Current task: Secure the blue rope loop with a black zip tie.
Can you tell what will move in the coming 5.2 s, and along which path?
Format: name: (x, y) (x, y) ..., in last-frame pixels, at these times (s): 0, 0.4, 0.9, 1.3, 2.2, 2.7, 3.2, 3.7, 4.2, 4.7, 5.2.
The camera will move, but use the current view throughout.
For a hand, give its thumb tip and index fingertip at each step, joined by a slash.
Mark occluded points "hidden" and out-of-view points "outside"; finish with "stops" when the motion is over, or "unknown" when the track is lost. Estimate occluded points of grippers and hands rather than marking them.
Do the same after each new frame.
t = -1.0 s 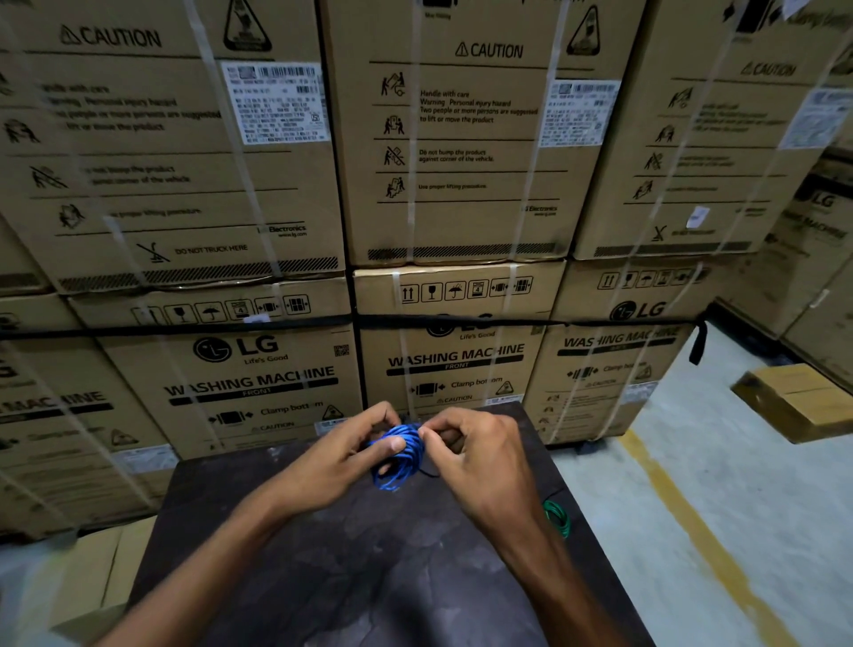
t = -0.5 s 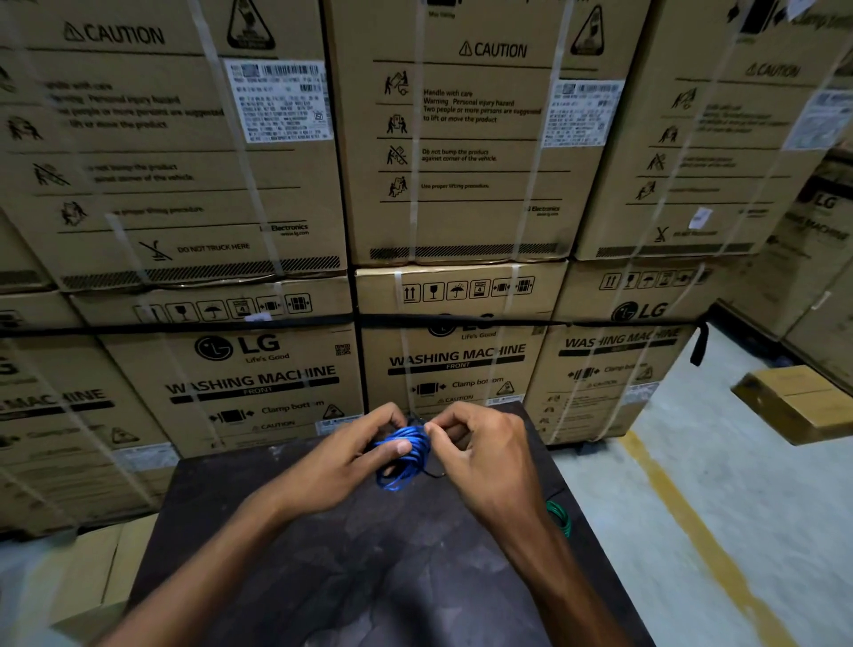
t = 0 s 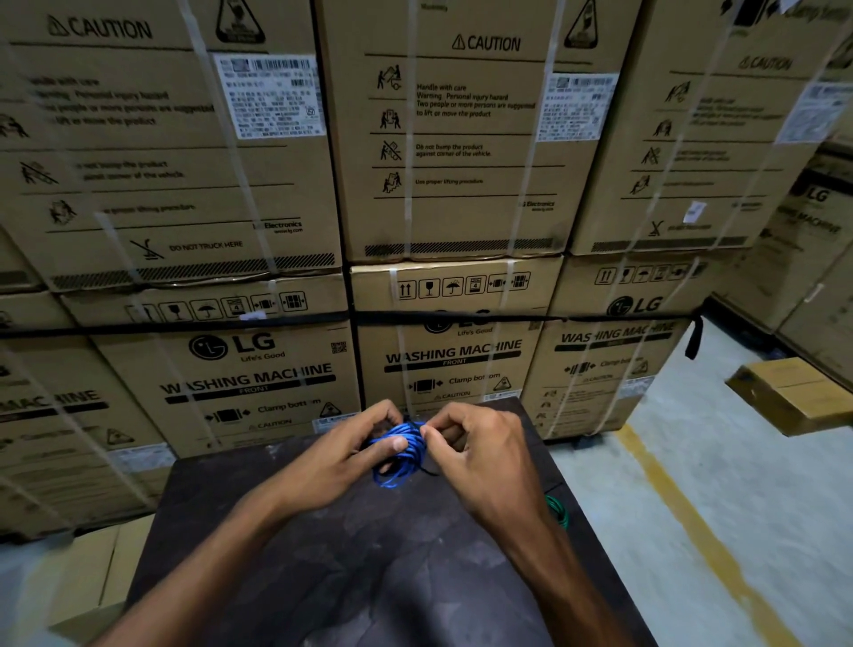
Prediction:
blue rope coil: (399, 454) (397, 454) (396, 456) (396, 459) (403, 457) (403, 455) (404, 455) (402, 458) (409, 462) (433, 475) (467, 481)
black zip tie: (422, 459) (421, 459) (421, 460) (421, 462) (428, 462) (431, 455) (432, 450) (435, 451) (439, 456) (452, 472) (481, 478)
left hand: (405, 437)/(397, 442) (405, 437)/(397, 441) (406, 440)/(397, 444) (404, 442)/(396, 446) (413, 442)/(405, 446) (414, 440)/(407, 445) (413, 440)/(409, 441) (412, 442)/(409, 438) (420, 446)/(412, 445) (450, 456)/(439, 453) (480, 466)/(471, 469)
right hand: (426, 428)/(427, 437) (423, 425)/(424, 434) (423, 426)/(423, 436) (426, 427)/(425, 435) (432, 427)/(431, 434) (425, 418)/(430, 426) (433, 427)/(431, 430) (438, 429)/(432, 432) (442, 433)/(437, 436) (455, 446)/(455, 446) (480, 443)/(479, 444)

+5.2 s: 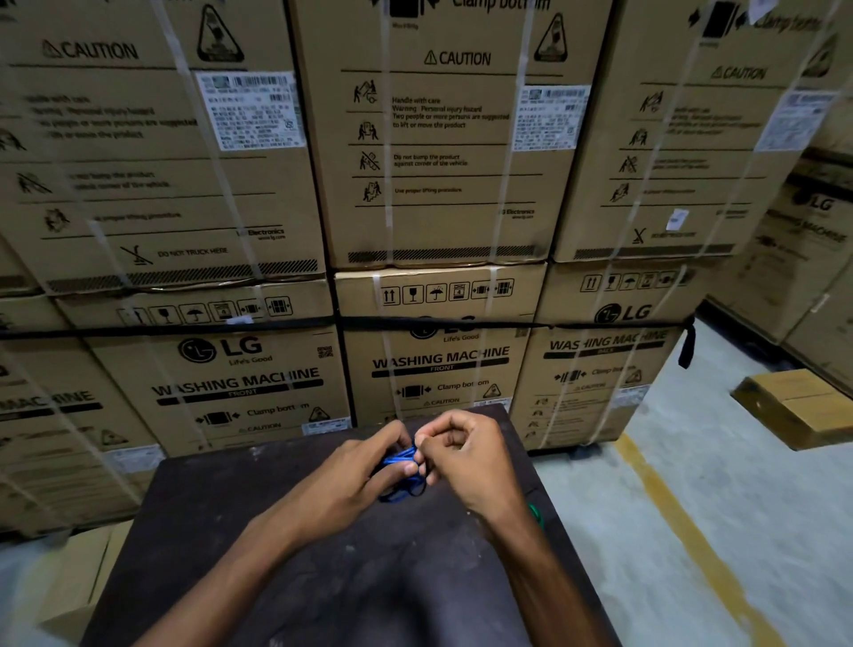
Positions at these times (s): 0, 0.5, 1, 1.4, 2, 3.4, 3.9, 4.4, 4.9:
blue rope coil: (403, 475) (432, 494) (449, 513) (452, 514) (454, 490) (449, 495) (530, 559) (555, 580) (547, 567)
black zip tie: (420, 474) (433, 455) (455, 448) (456, 460) (456, 439) (446, 447) (536, 523) (559, 547) (541, 544)
left hand: (416, 460)/(408, 464) (440, 477)/(434, 481) (457, 493)/(450, 499) (456, 487)/(451, 484) (455, 462)/(450, 471) (450, 487)/(458, 483) (518, 553)/(529, 537) (532, 579)/(535, 569) (527, 568)/(525, 559)
right hand: (424, 440)/(422, 441) (427, 435)/(425, 445) (462, 401)/(466, 405) (450, 416)/(448, 433) (450, 397)/(449, 410) (455, 458)/(441, 476) (535, 559)/(530, 550) (564, 590)/(566, 578) (559, 575)/(567, 560)

